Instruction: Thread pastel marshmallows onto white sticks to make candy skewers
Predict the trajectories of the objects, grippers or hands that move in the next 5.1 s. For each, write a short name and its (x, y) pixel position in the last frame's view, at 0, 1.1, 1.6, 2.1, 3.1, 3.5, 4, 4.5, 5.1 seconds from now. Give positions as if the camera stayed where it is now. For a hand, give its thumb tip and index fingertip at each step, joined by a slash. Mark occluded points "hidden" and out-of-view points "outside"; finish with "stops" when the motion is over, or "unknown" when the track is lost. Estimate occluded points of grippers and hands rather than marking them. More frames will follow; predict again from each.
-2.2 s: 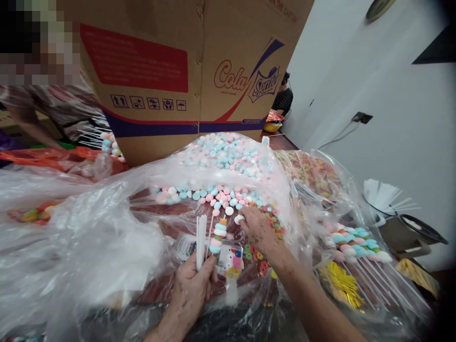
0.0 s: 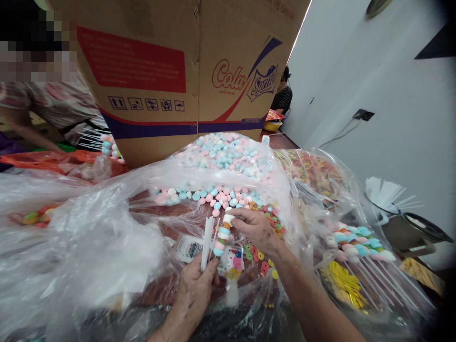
bundle of white sticks: (207, 242) (202, 243) (201, 241) (201, 241) (201, 243) (201, 244) (201, 242) (202, 247) (197, 244)
blue and white marshmallow skewer: (221, 241) (220, 244) (222, 240) (259, 239) (351, 232) stops
white marshmallow: (229, 219) (232, 228) (233, 226) (282, 219) hidden hidden hidden hidden hidden
right hand: (231, 221)/(223, 218) (237, 241)/(226, 221) (227, 248)/(235, 214) (276, 234)/(279, 207) unknown

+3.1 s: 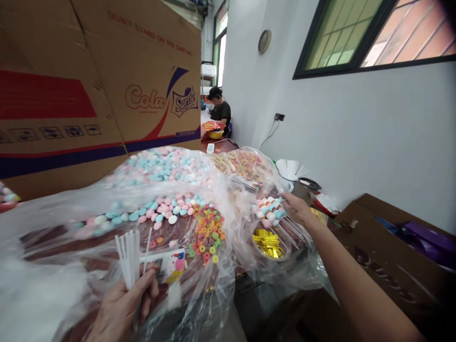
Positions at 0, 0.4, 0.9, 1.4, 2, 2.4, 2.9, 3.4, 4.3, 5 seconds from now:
left hand: (162, 266)/(159, 293) (156, 266)/(155, 292) (150, 266)/(161, 272) (151, 266)/(154, 299) (147, 264)/(158, 268) (147, 264)/(156, 269) (145, 263)/(155, 269) stops

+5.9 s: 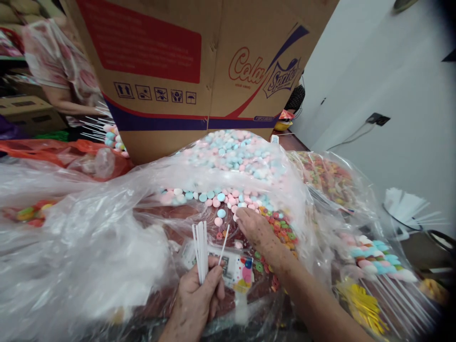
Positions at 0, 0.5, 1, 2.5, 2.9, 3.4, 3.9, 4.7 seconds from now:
bundle of white sticks: (201, 252) (208, 252) (214, 250) (207, 249) (208, 250) (209, 250) (215, 250) (213, 253)
white skewer stick: (224, 245) (228, 247) (231, 249) (225, 248) (226, 247) (226, 248) (230, 250) (227, 256)
pale pink and white marshmallow: (237, 217) (240, 215) (242, 225) (226, 251) (227, 250) (227, 250) (230, 253) (228, 258)
yellow gummy ring: hidden hidden hidden (248, 223) (248, 223) (245, 224) (241, 227) (229, 250)
left hand: (223, 264)/(223, 268) (227, 265)/(225, 269) (230, 266)/(229, 272) (226, 262)/(223, 268) (225, 263)/(222, 268) (226, 263)/(223, 269) (226, 267)/(228, 278) (226, 268)/(227, 276)
right hand: (240, 218)/(236, 221) (239, 217)/(237, 216) (242, 222)/(239, 219) (254, 223)/(247, 224) (255, 221)/(250, 223) (250, 224)/(245, 230) (242, 229)/(241, 226) (230, 251)/(225, 251)

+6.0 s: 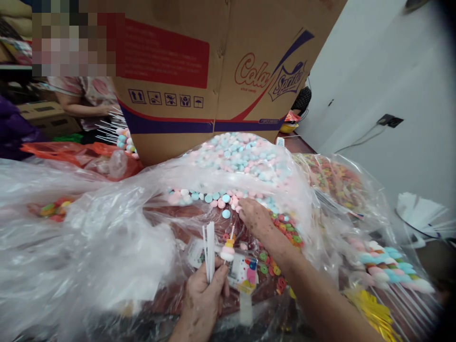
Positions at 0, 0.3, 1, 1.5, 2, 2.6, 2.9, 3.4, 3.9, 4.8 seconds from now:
bundle of white sticks: (209, 252) (209, 252) (209, 251) (212, 251) (211, 251) (211, 251) (211, 251) (211, 251) (221, 253) (218, 252)
pink marshmallow: hidden (238, 211) (243, 221) (246, 220) (244, 231) (246, 240) (245, 245) (243, 245) (250, 228) (240, 232)
left hand: (227, 262)/(226, 273) (227, 263)/(225, 273) (228, 263)/(225, 275) (229, 264)/(226, 276) (226, 265)/(226, 278) (229, 265)/(227, 275) (230, 265)/(227, 275) (233, 264)/(228, 272) (232, 271)/(233, 280) (231, 268)/(230, 286)
right hand: (243, 211)/(237, 210) (243, 213)/(236, 211) (245, 222)/(243, 224) (244, 220)/(243, 219) (244, 231)/(243, 237) (251, 234)/(250, 237) (247, 242)/(242, 247) (244, 246)/(243, 252) (249, 228)/(248, 224) (240, 233)/(232, 234)

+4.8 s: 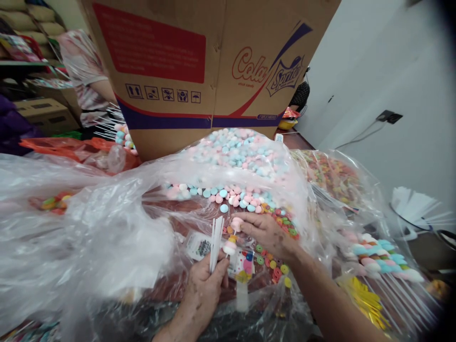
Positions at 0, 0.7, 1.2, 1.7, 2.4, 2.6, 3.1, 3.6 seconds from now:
pink marshmallow: (237, 224) (233, 233) (233, 234) (233, 233) (234, 234) (234, 234) (234, 234) (241, 238)
right hand: (237, 225)/(229, 226) (235, 237)/(223, 230) (269, 221)/(263, 221) (269, 229)/(266, 234) (269, 238)/(265, 245) (270, 237)/(266, 245) (272, 241)/(267, 244) (248, 229)/(247, 222)

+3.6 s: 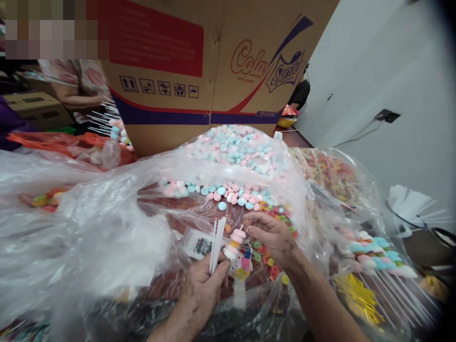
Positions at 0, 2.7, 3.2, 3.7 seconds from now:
bundle of white sticks: (217, 245) (208, 242) stops
pink marshmallow: (238, 236) (230, 230) stops
orange gummy ring: (244, 224) (232, 221) stops
blue marshmallow: (222, 205) (220, 206) (237, 213) (238, 213)
left hand: (229, 261)/(227, 279) (223, 253)/(223, 268) (225, 255)/(223, 267) (224, 255)/(224, 264)
right hand: (245, 227)/(244, 220) (223, 213)/(216, 207) (238, 211)/(238, 209) (238, 211)/(235, 208)

